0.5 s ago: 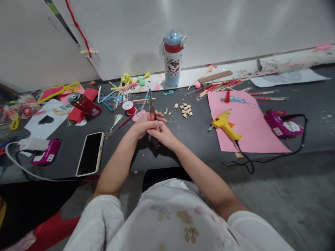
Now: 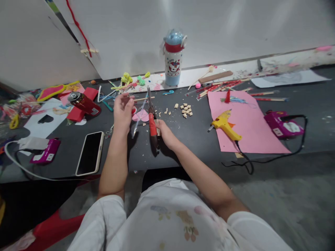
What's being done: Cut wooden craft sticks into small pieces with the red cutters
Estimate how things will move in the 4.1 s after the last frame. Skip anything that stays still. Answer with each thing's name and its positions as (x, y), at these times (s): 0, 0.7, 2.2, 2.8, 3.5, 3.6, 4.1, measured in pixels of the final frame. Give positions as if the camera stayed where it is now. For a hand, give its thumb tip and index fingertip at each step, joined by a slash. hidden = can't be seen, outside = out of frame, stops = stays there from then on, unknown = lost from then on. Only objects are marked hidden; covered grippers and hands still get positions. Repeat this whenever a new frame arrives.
left hand: (132, 99)/(130, 95) (138, 106)/(140, 103) stops

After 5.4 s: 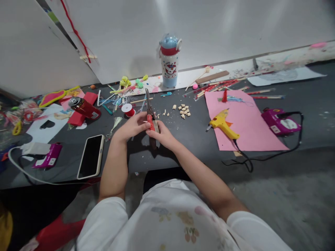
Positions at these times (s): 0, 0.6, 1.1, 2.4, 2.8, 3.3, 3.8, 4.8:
red-handled metal cutters: (150, 114) (135, 102) (130, 101) (150, 107) (150, 108) (149, 108) (152, 107) (143, 115)
thin wooden craft stick: (139, 101) (120, 93) (114, 88) (139, 97) (138, 98) (137, 99) (139, 96) (130, 108)
left hand: (152, 124)/(154, 116) (132, 113)/(143, 106) (129, 114)/(139, 105) (158, 120)/(155, 108) (158, 123)/(157, 109) (157, 123)/(156, 110) (142, 109)/(147, 108) (133, 110)/(135, 108)
right hand: (146, 131)/(150, 125) (171, 102)/(154, 111) (171, 89)/(154, 91) (150, 130)/(149, 116) (151, 130)/(151, 119) (151, 129)/(151, 120) (150, 124)/(154, 119) (150, 135)/(152, 124)

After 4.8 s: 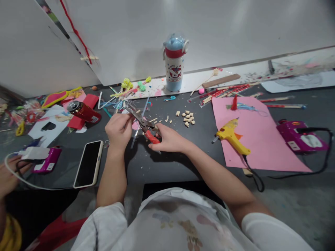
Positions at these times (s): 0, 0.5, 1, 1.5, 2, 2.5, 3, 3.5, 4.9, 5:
red-handled metal cutters: (143, 124) (143, 126) (143, 126) (143, 125) (142, 127) (142, 128) (152, 118) (150, 117) (146, 123) (147, 123)
thin wooden craft stick: (130, 116) (130, 117) (129, 118) (130, 117) (128, 119) (128, 121) (138, 106) (137, 107) (135, 112) (135, 112)
left hand: (132, 118)/(135, 116) (130, 119)/(134, 121) (131, 118)/(134, 116) (132, 119)/(134, 121) (130, 121)/(132, 126) (131, 121)/(132, 126) (131, 112)/(136, 110) (157, 128)/(158, 121) (132, 118)/(136, 118) (132, 117)/(135, 120)
right hand: (150, 147)/(153, 132) (150, 148)/(153, 133) (148, 146)/(154, 137) (149, 146)/(154, 135) (149, 148)/(153, 135) (149, 149)/(154, 138) (149, 133)/(158, 133) (148, 136)/(151, 128) (148, 138)/(156, 137) (149, 139)/(157, 138)

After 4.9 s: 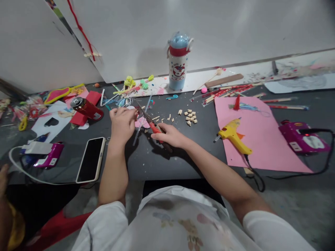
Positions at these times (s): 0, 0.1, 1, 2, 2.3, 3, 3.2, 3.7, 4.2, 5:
red-handled metal cutters: (149, 121) (150, 121) (153, 122) (151, 120) (152, 117) (162, 109) (164, 107) (164, 109) (163, 109) (159, 108)
thin wooden craft stick: (138, 109) (139, 109) (141, 111) (140, 109) (138, 109) (149, 97) (150, 96) (150, 97) (150, 97) (143, 97)
left hand: (135, 115)/(139, 115) (135, 114)/(138, 117) (137, 113)/(141, 112) (138, 113)/(141, 114) (133, 110)/(140, 108) (94, 105)/(118, 94) (88, 107)/(119, 94) (84, 110)/(115, 93) (110, 120)/(116, 96) (106, 105)/(126, 98)
right hand: (151, 135)/(158, 135) (152, 136)/(160, 135) (156, 135)/(159, 135) (154, 136)/(161, 133) (154, 132)/(162, 131) (159, 122)/(165, 124) (160, 120)/(165, 122) (160, 122)/(164, 122) (160, 123)/(163, 122) (161, 127)/(156, 125)

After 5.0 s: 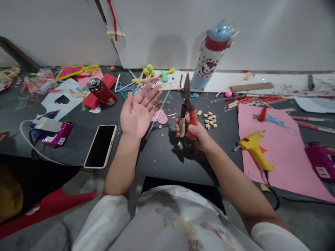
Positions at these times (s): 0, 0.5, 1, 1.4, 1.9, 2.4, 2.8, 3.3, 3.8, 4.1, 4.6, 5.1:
red-handled metal cutters: (187, 104) (211, 99) (203, 101) (213, 96) (170, 116) (167, 119) (168, 118) (170, 118) (169, 113) (169, 115) stops
thin wooden craft stick: (171, 89) (198, 72) (184, 79) (203, 71) (161, 103) hidden hidden hidden (160, 108) stops
left hand: (131, 91)/(154, 86) (141, 97)/(170, 91) (147, 96)/(174, 94) (151, 96)/(173, 94) (162, 108)/(162, 96) (160, 107)/(160, 109) (159, 107)/(162, 109) (159, 105)/(161, 109) (156, 110)/(159, 112) (159, 110)/(160, 115) (161, 107)/(158, 115) (162, 107)/(159, 115)
right hand: (188, 126)/(177, 122) (208, 132)/(179, 122) (203, 140)/(177, 127) (209, 122)/(186, 119) (169, 137)/(176, 132) (166, 137)/(174, 133) (169, 136)/(175, 134) (170, 135)/(174, 133) (171, 137)/(177, 126) (170, 140)/(175, 122) (178, 132)/(172, 125) (175, 133)/(174, 128)

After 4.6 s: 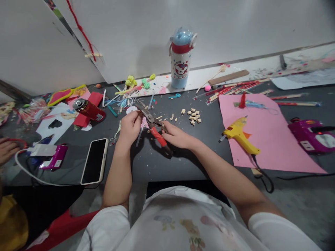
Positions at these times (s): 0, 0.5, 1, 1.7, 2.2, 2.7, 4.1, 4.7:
red-handled metal cutters: (150, 121) (151, 122) (151, 122) (151, 122) (158, 113) (157, 114) (156, 113) (154, 116)
thin wooden craft stick: (140, 115) (140, 115) (140, 116) (140, 115) (146, 104) (144, 105) (144, 105) (141, 107)
left hand: (142, 115)/(142, 122) (143, 115)/(142, 122) (143, 116)/(144, 122) (143, 116)/(144, 122) (152, 117)/(153, 119) (164, 127)/(163, 117) (166, 127)/(163, 116) (142, 115)/(140, 107)
right hand: (163, 134)/(157, 129) (159, 136)/(159, 132) (160, 134)/(157, 131) (156, 141)/(158, 133) (158, 129)/(160, 125) (155, 139)/(157, 119) (159, 135)/(159, 126) (158, 137)/(163, 126)

